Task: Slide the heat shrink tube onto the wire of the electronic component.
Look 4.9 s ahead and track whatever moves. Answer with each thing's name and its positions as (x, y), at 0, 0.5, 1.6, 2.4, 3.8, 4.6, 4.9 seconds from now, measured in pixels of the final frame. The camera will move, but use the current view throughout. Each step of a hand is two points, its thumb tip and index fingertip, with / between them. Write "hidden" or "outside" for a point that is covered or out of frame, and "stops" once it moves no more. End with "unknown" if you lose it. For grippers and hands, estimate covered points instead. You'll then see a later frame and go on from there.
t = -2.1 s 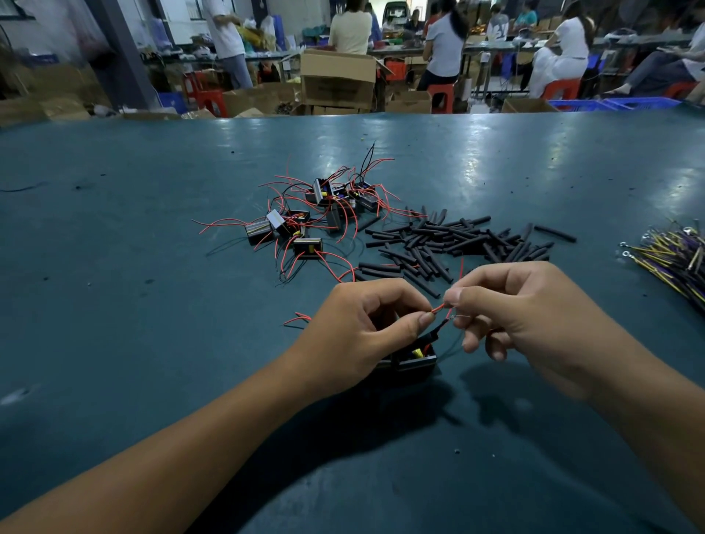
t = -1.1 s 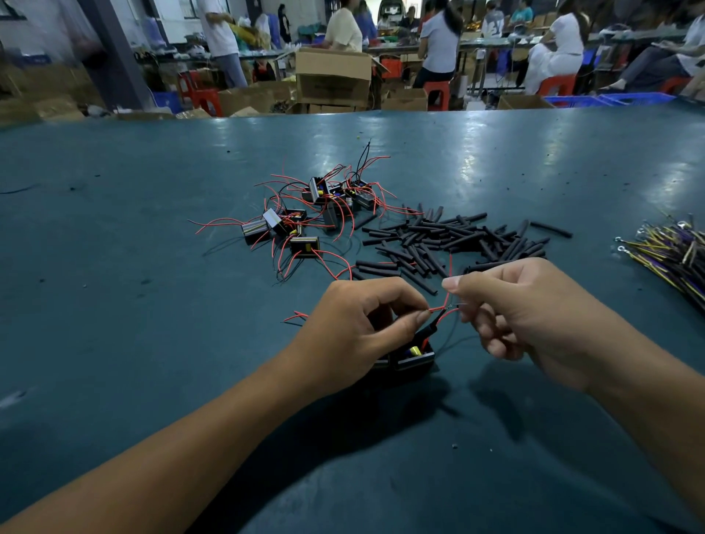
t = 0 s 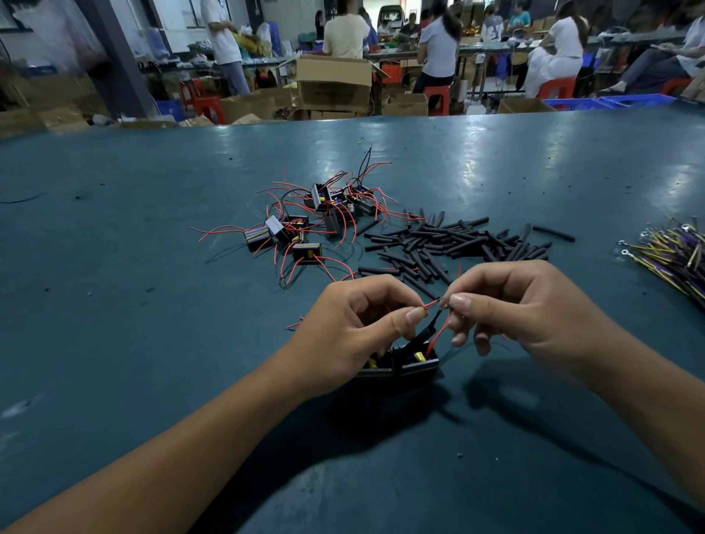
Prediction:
black electronic component with red wires: (399, 368) (398, 370) (400, 372) (402, 370) (389, 381) (395, 383) (395, 383)
right hand: (453, 301)/(447, 311) (456, 305)/(450, 303) (457, 293)/(454, 321) (454, 321)/(467, 327) (438, 303)/(446, 308) (442, 318)/(461, 337) (438, 319)/(452, 333)

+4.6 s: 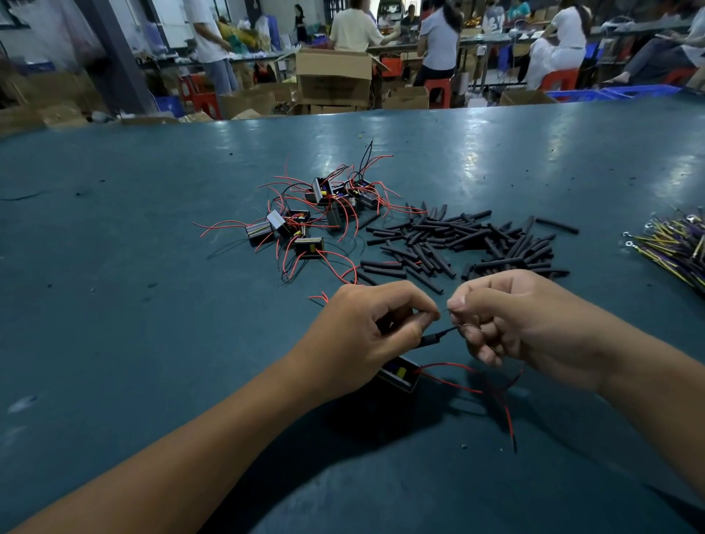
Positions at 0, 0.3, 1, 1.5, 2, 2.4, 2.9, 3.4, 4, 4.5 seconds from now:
black heat shrink tube: hidden hidden hidden hidden hidden (457, 298) (470, 243) (481, 252) stops
left hand: (425, 309)/(427, 317) (425, 312)/(426, 319) (412, 295)/(422, 301) (402, 287)/(408, 296) (399, 283)/(401, 299) (396, 283)/(400, 296) (408, 290)/(408, 304) (415, 296)/(415, 308) stops
right hand: (443, 309)/(462, 328) (439, 310)/(453, 324) (469, 266)/(473, 275) (464, 293)/(464, 288) (437, 302)/(428, 288) (452, 302)/(459, 286) (468, 261)/(467, 261) (477, 257)/(469, 254) (476, 259)/(466, 253) (474, 263)/(464, 257)

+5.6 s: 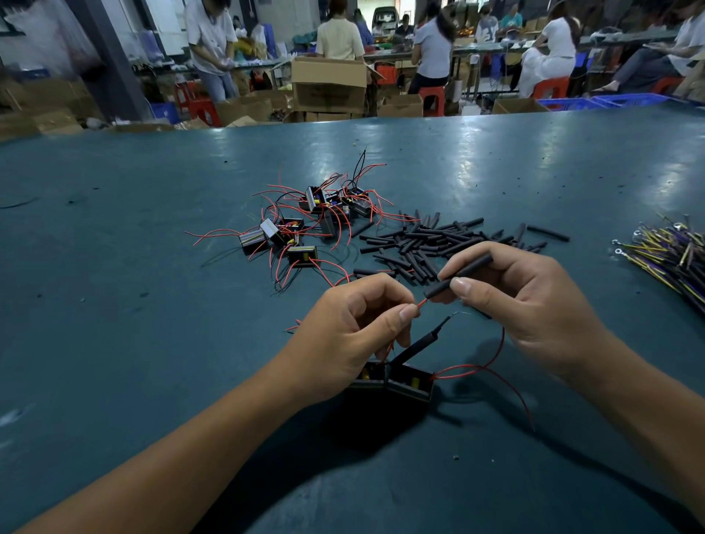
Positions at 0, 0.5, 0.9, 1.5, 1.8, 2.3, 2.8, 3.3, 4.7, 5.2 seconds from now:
black electronic component with red wires: (390, 381) (392, 380) (394, 376) (393, 378) (392, 376) (394, 376) (395, 383) (398, 384) (406, 386) (409, 382)
black heat shrink tube: (458, 275) (457, 281) (458, 278) (438, 296) (430, 309) (430, 320) (424, 327) (428, 326) (423, 337) (430, 328)
left hand: (412, 307)/(411, 319) (409, 317)/(419, 306) (414, 313)/(416, 296) (415, 335)/(417, 304) (391, 351)/(395, 323) (397, 353)/(399, 353) (412, 335)/(409, 325) (419, 341)/(412, 344) (429, 350)/(424, 333) (429, 355)/(418, 351)
right hand: (451, 284)/(443, 278) (451, 290)/(442, 282) (450, 287)/(441, 284) (433, 307)/(423, 303) (424, 319)/(414, 316) (429, 331)/(416, 327) (410, 348)/(408, 345) (449, 312)/(451, 318) (468, 358)/(455, 325) (447, 312)/(452, 313)

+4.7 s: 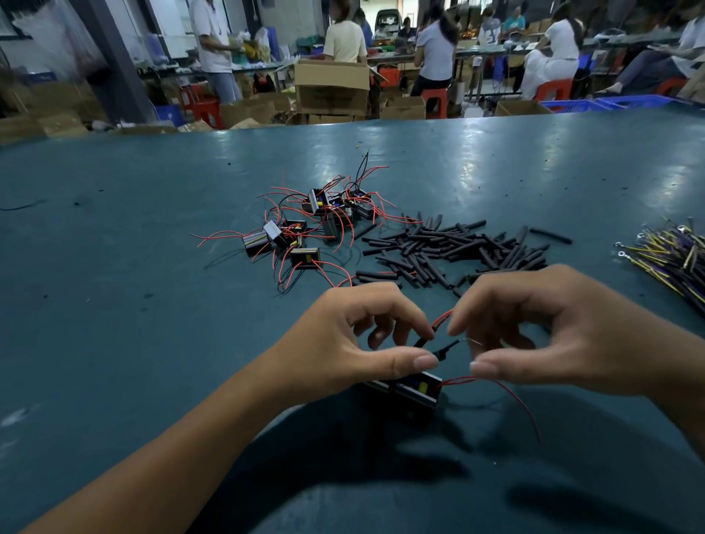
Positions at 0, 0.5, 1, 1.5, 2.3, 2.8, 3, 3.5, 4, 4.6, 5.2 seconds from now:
black electronic component with red wires: (405, 390) (409, 385) (419, 375) (407, 370) stops
black-sleeved yellow and purple wire: hidden hidden hidden hidden hidden hidden hidden hidden hidden (619, 248) (521, 241)
left hand: (428, 353)/(424, 336) (429, 359)/(418, 354) (422, 377)/(409, 354) (409, 388)/(399, 343) (364, 293)/(356, 304) (339, 285)/(333, 302) (345, 290)/(339, 304) (346, 288)/(344, 302) (345, 291)/(341, 303) (325, 277)/(323, 295) (346, 270)/(348, 289)
right hand: (468, 362)/(454, 328) (447, 315)/(452, 317) (439, 404)/(431, 356) (420, 385)/(421, 347) (448, 340)/(452, 322) (520, 270)/(527, 277) (535, 270)/(541, 275) (683, 277)/(683, 258) (668, 267)/(667, 253) (630, 252)/(643, 249) (506, 280)/(524, 279)

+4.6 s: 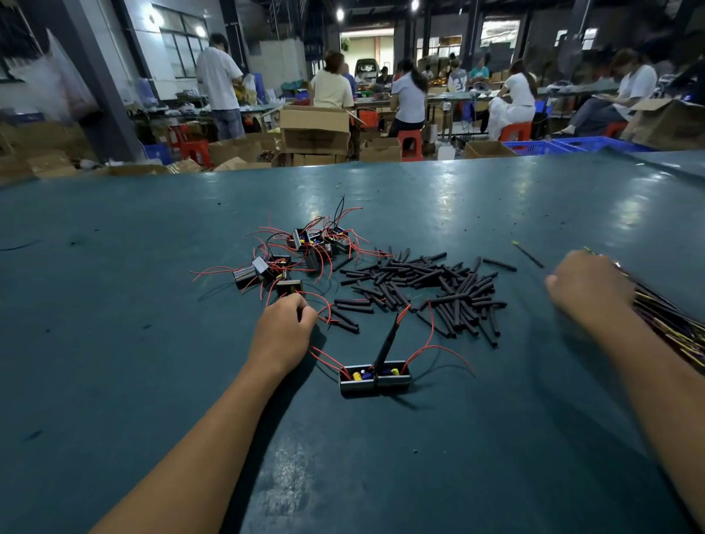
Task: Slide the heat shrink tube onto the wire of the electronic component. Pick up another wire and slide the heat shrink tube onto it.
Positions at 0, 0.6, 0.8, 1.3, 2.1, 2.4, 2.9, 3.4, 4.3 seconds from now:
black-sleeved yellow and purple wire: (551, 275) (461, 273) (457, 271) (468, 285) (434, 340) (434, 363) (426, 325) (451, 348) (430, 330)
left hand: (308, 307)/(306, 322) (325, 299)/(327, 316) (341, 303)/(341, 320) (398, 395)/(398, 323) (393, 313)/(398, 301) (405, 313)/(412, 305) (397, 306)/(399, 307) (426, 345)/(431, 358) (400, 314)/(403, 316)
right hand: (558, 278)/(569, 275) (452, 304)/(465, 302) (454, 305)/(459, 305) (445, 316)/(460, 313) (460, 381)/(461, 375) (459, 394)/(464, 381) (412, 327)/(418, 330) (414, 337)/(400, 349) (413, 318)/(407, 333)

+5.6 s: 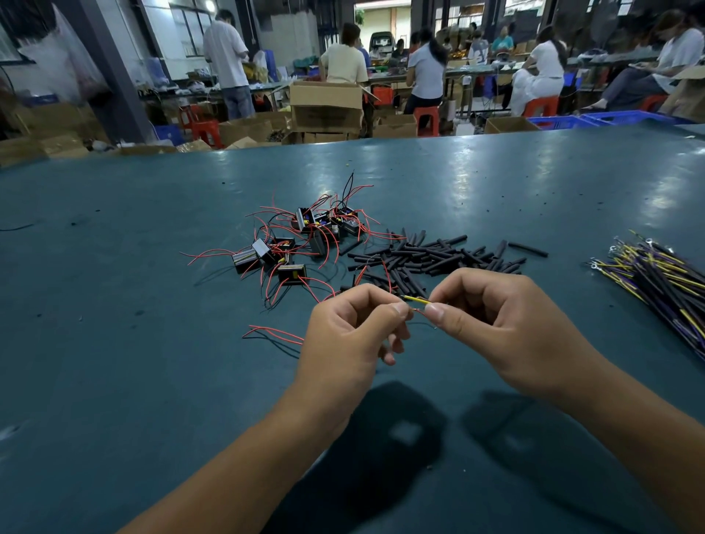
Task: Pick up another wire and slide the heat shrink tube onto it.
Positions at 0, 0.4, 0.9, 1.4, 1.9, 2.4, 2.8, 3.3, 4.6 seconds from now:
black-sleeved yellow and purple wire: (446, 314) (460, 313) (460, 314) (455, 310) (446, 320) (448, 324) (452, 321) (456, 336) (466, 335)
left hand: (405, 308)/(411, 322) (389, 293)/(396, 294) (419, 308)/(419, 312) (407, 302)/(404, 311) (427, 318)/(425, 308) (420, 313)/(419, 311) (412, 320)/(415, 324) (433, 317)/(416, 302) (405, 302)/(412, 322)
right hand: (425, 309)/(432, 318) (436, 297)/(442, 308) (440, 295)/(441, 312) (439, 297)/(439, 310) (433, 310)/(431, 318) (431, 302)/(429, 313) (434, 296)/(434, 309) (432, 297)/(429, 314) (435, 294)/(435, 316)

